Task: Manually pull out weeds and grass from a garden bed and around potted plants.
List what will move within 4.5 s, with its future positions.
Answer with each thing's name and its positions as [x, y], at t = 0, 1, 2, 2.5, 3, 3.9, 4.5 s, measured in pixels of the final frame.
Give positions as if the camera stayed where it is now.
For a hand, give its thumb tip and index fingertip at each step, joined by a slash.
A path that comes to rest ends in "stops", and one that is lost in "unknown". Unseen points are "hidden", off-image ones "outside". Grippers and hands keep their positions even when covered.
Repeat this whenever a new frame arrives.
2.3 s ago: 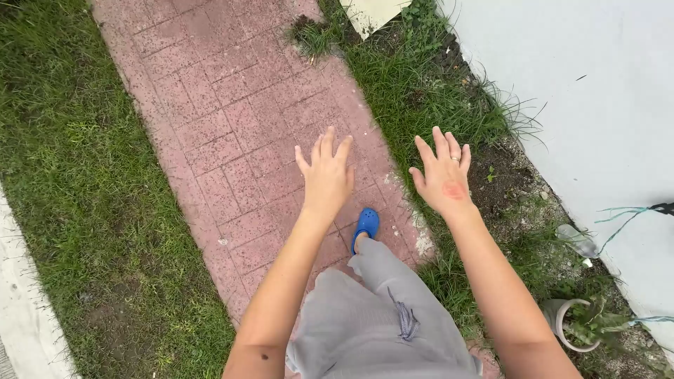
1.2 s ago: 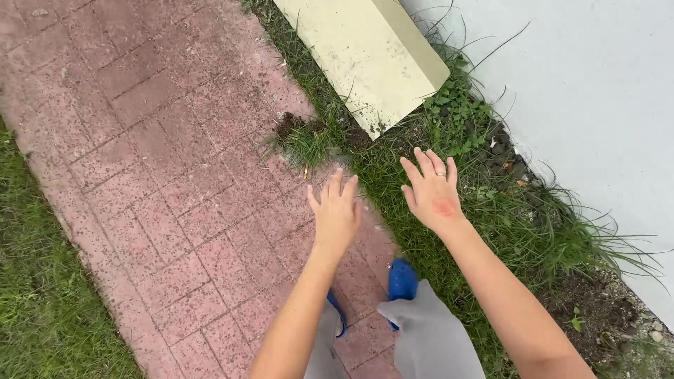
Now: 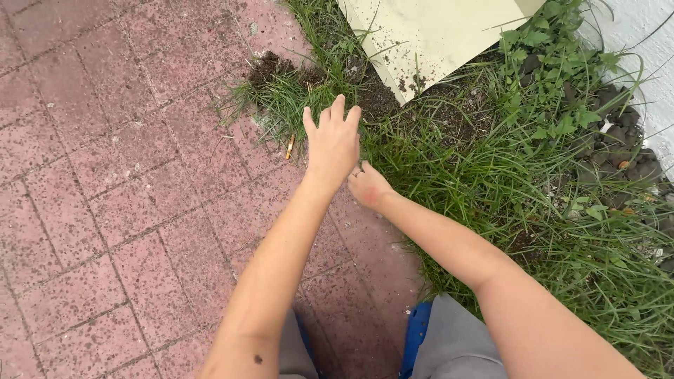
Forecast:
small grass tuft with roots: hidden [394, 139] [449, 128] [400, 76] [381, 100] hidden hidden
left hand: [350, 134]/[355, 107] [321, 137]/[327, 109] [335, 134]/[342, 110] [281, 100]/[287, 78] [301, 94]/[311, 68] [275, 72]/[285, 37] [322, 120]/[338, 95]
right hand: [355, 188]/[353, 179] [383, 161]/[386, 164] [449, 129]/[458, 137] [413, 83]/[431, 94] [382, 98]/[400, 112] [354, 74]/[362, 75] [394, 194]/[402, 196]

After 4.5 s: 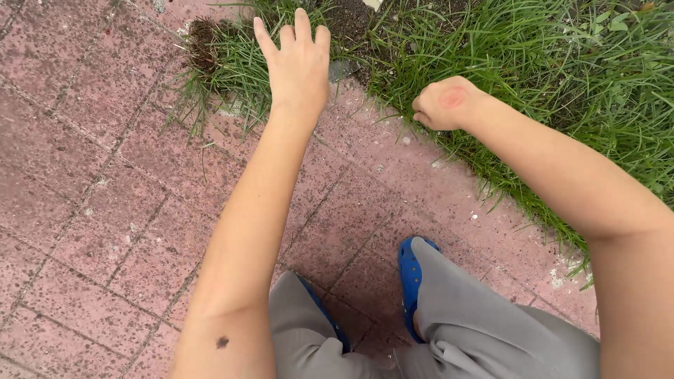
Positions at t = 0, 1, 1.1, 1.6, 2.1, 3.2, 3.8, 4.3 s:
grass tuft with soil-covered roots: hidden [412, 86] [411, 85] [431, 73] [351, 30] hidden hidden hidden
thin green grass tuft: hidden hidden hidden hidden hidden hidden [450, 56] [449, 76]
left hand: [308, 73]/[314, 33] [339, 80]/[349, 39] [335, 77]/[345, 39] [325, 71]/[336, 32] [235, 59]/[232, 20] [337, 64]/[351, 27] [349, 82]/[364, 44] [343, 81]/[359, 39]
right hand: [416, 115]/[424, 114] [413, 99]/[413, 102] [412, 100]/[413, 104] [448, 84]/[451, 75] [353, 35]/[366, 34] [476, 107]/[489, 102] [437, 79]/[443, 62] [443, 87]/[444, 93]

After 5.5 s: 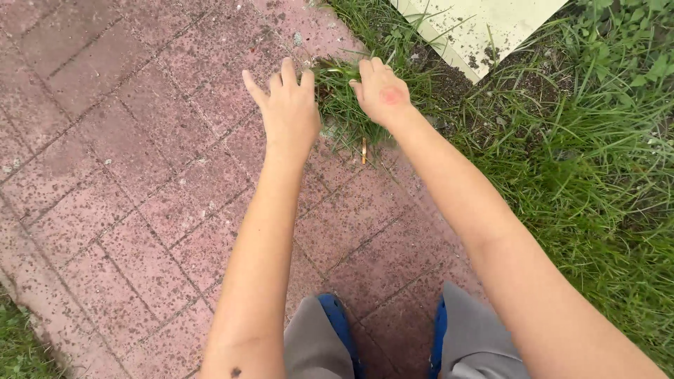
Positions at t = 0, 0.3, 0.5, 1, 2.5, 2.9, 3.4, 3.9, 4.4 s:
thin weed with brown root: hidden hidden hidden hidden [607, 99] [460, 67] [348, 85] hidden hidden
left hand: [302, 107]/[305, 80] [308, 112]/[312, 81] [351, 106]/[361, 81] [465, 144]/[487, 121] [433, 127]/[455, 98] [334, 106]/[343, 78] [314, 118]/[319, 90] [437, 143]/[458, 119] [444, 153]/[463, 126]
right hand: [356, 87]/[367, 68] [364, 101]/[373, 55] [426, 107]/[427, 81] [533, 145]/[534, 123] [614, 110]/[620, 118] [472, 71]/[480, 77] [391, 107]/[392, 57] [559, 196]/[564, 192] [492, 196]/[484, 171]

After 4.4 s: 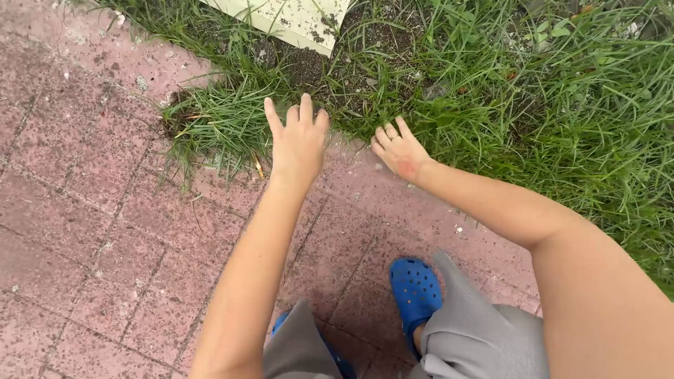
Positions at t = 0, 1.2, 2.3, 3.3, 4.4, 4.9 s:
left hand: [316, 141]/[320, 109] [396, 167]/[406, 141] [378, 169]/[394, 142] [386, 164]/[398, 139] [354, 133]/[367, 107] unknown
right hand: [393, 154]/[377, 134] [446, 176]/[444, 156] [457, 184]/[449, 171] [476, 135]/[480, 139] unknown

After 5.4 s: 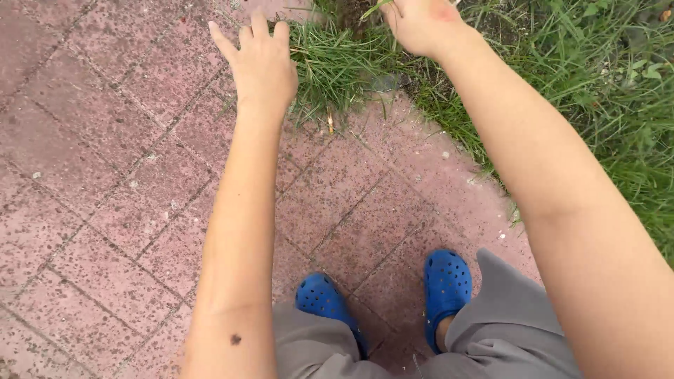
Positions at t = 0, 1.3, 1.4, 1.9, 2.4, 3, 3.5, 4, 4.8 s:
pale-stemmed grass clump with soil: hidden hidden hidden [568, 174] [574, 194] [646, 176] [597, 96] [316, 28] [319, 50]
left hand: [282, 63]/[278, 32] [527, 158]/[558, 135] [534, 163]/[561, 141] [536, 171]/[562, 148] [530, 167]/[555, 145] [529, 154]/[552, 133] [482, 107]/[505, 79] [261, 92]/[257, 61] [430, 74]/[445, 43]

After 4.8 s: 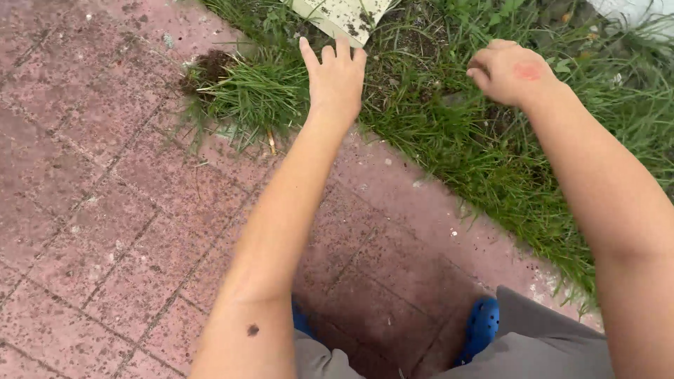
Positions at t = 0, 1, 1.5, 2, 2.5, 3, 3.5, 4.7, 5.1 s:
long grass clump with muddy roots: hidden hidden [552, 163] [556, 174] [586, 182] [572, 174] [557, 142] hidden hidden
left hand: [346, 86]/[353, 57] [522, 176]/[547, 152] [503, 169]/[526, 140] [500, 165]/[527, 140] [491, 161]/[516, 138] [495, 160]/[523, 136] [452, 136]/[475, 109] [225, 104]/[216, 70] [380, 102]/[395, 73]
right hand: [473, 74]/[474, 69] [543, 168]/[545, 141] [543, 168]/[541, 168] [548, 177]/[545, 181] [605, 194]/[602, 196] [595, 184]/[594, 181] [578, 150]/[578, 150] [313, 87]/[302, 38] [550, 103]/[545, 94]

